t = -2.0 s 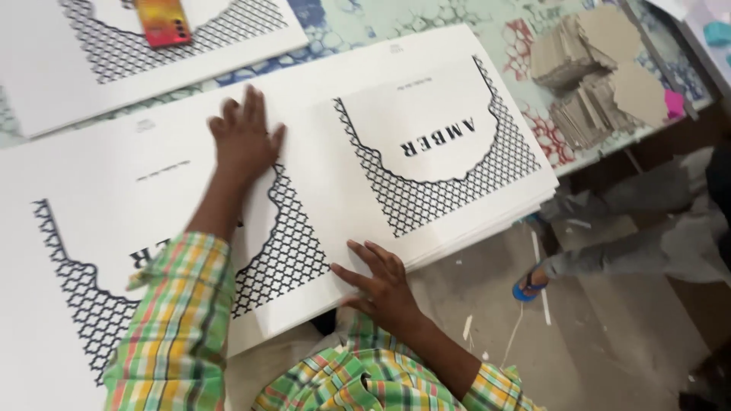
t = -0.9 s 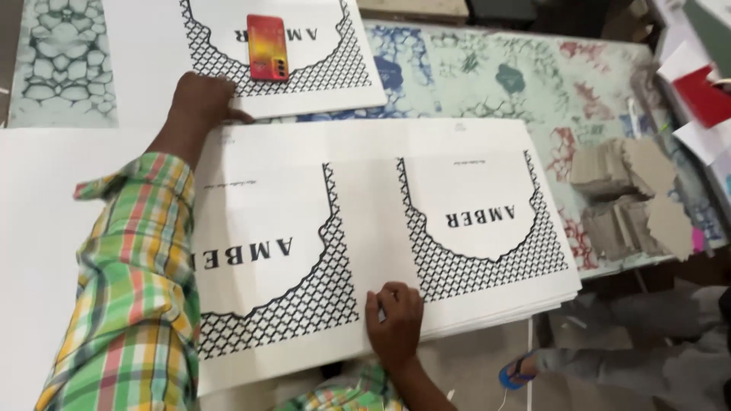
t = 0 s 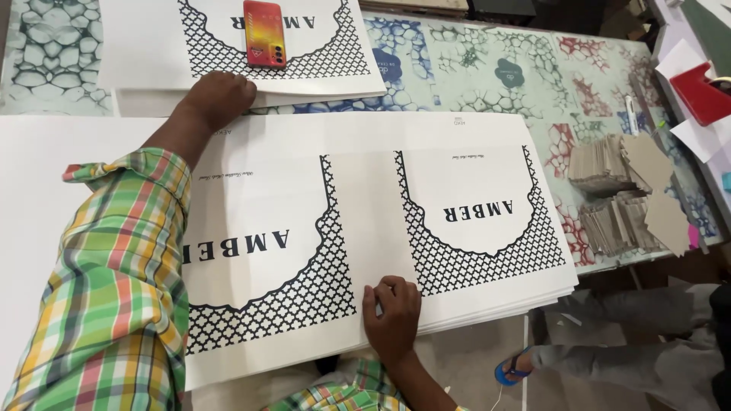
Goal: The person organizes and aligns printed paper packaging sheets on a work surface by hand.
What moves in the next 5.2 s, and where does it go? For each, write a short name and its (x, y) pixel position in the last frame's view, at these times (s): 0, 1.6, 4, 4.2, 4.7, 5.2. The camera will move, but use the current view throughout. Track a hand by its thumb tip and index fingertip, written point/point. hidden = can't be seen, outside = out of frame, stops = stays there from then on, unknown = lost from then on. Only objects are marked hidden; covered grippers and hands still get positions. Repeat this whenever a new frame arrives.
white AMBER printed sheet: (234, 29) (118, 42) (146, 265) stops
white AMBER printed sheet: hidden hidden hidden (451, 64) (492, 193) (447, 219)
left hand: (237, 94)/(237, 95) outside/(33, 118) (336, 173)/(329, 186) (338, 179)/(328, 192) (316, 192)/(316, 177) (308, 192)/(302, 159)

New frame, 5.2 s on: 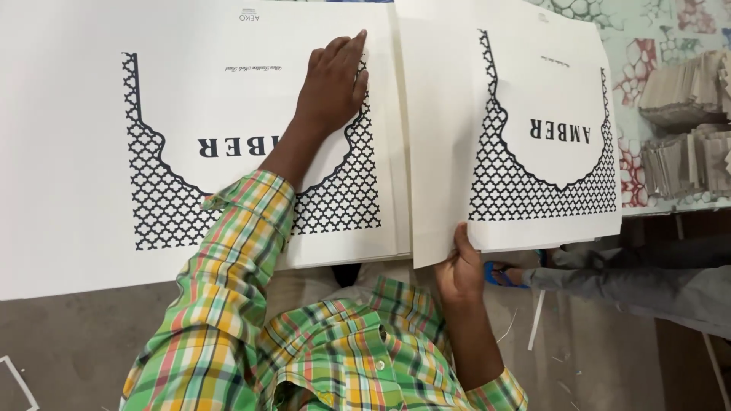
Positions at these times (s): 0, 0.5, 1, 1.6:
white AMBER printed sheet: (514, 128) (500, 130) stops
right hand: (464, 227)/(459, 214) (451, 231)/(452, 221) (450, 228)/(449, 217) (458, 231)/(448, 224)

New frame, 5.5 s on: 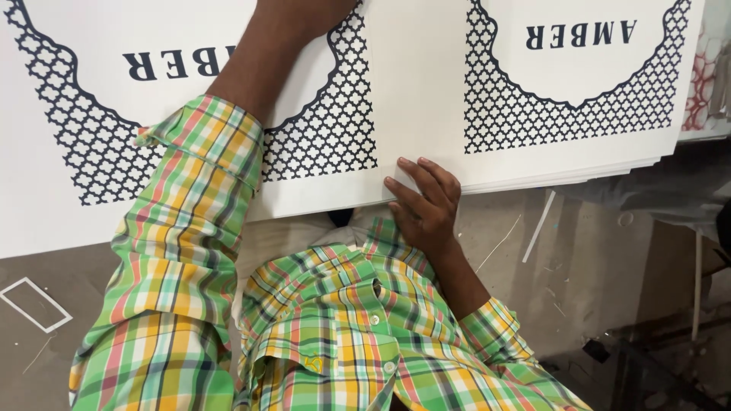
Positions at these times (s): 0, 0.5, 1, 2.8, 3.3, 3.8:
right hand: (388, 200)/(388, 181) (392, 197)/(388, 181) (407, 187)/(400, 173) (377, 207)/(387, 181) (380, 201)/(387, 178) (411, 189)/(399, 177)

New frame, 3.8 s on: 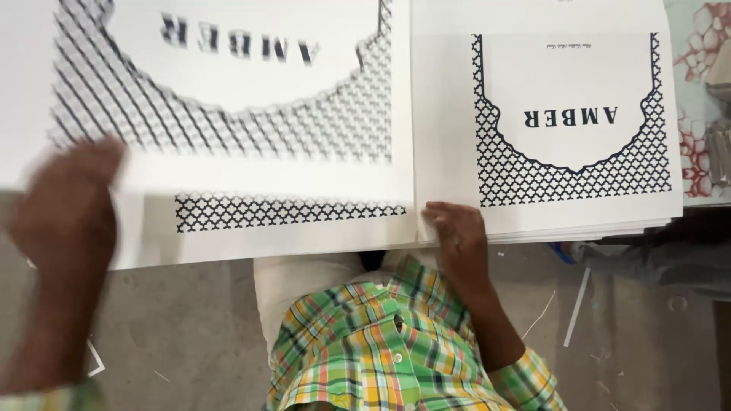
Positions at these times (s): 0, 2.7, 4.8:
white AMBER printed sheet: (200, 74) (230, 139) (230, 139)
left hand: (125, 176)/(138, 164) (417, 39)/(405, 53) (404, 44)/(395, 43)

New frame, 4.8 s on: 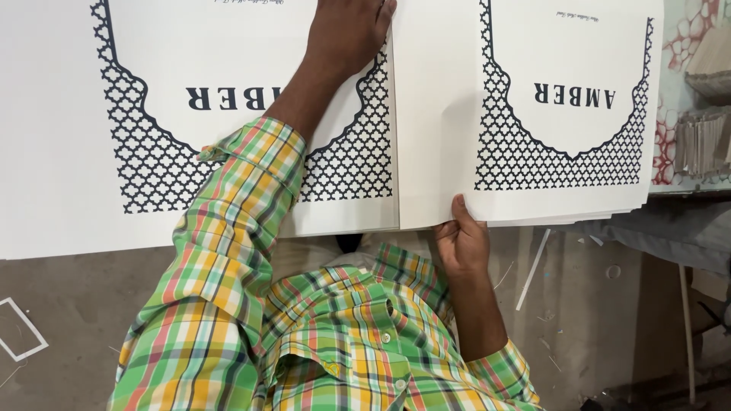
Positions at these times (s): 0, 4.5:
white AMBER printed sheet: (531, 97) (569, 96)
right hand: (460, 198)/(462, 184) (410, 213)/(407, 200)

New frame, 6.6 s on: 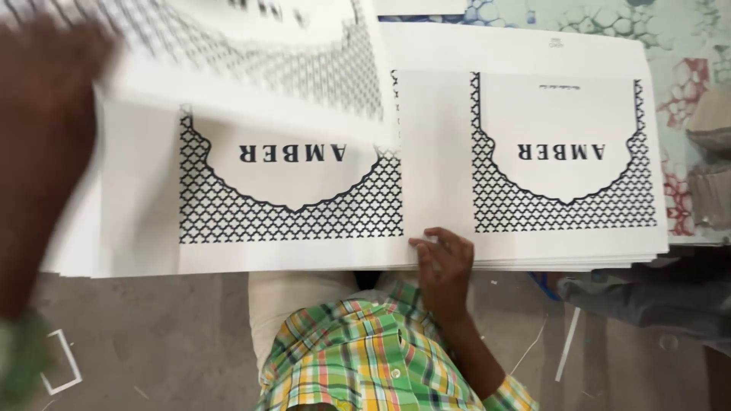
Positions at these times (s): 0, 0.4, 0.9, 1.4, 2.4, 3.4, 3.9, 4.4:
white AMBER printed sheet: (228, 46) (248, 148) (239, 148) (223, 148) stops
left hand: (114, 97)/(114, 89) (211, 272)/(218, 241) (232, 285)/(219, 249) (403, 109)/(403, 93) (399, 68)/(381, 90) (404, 76)/(387, 77) (383, 53)/(367, 60) (389, 72)/(375, 76)
right hand: (422, 246)/(416, 241) (407, 214)/(420, 186) (402, 219)/(417, 190) (404, 222)/(406, 191) (457, 58)/(430, 74) (421, 37)/(415, 45) unknown

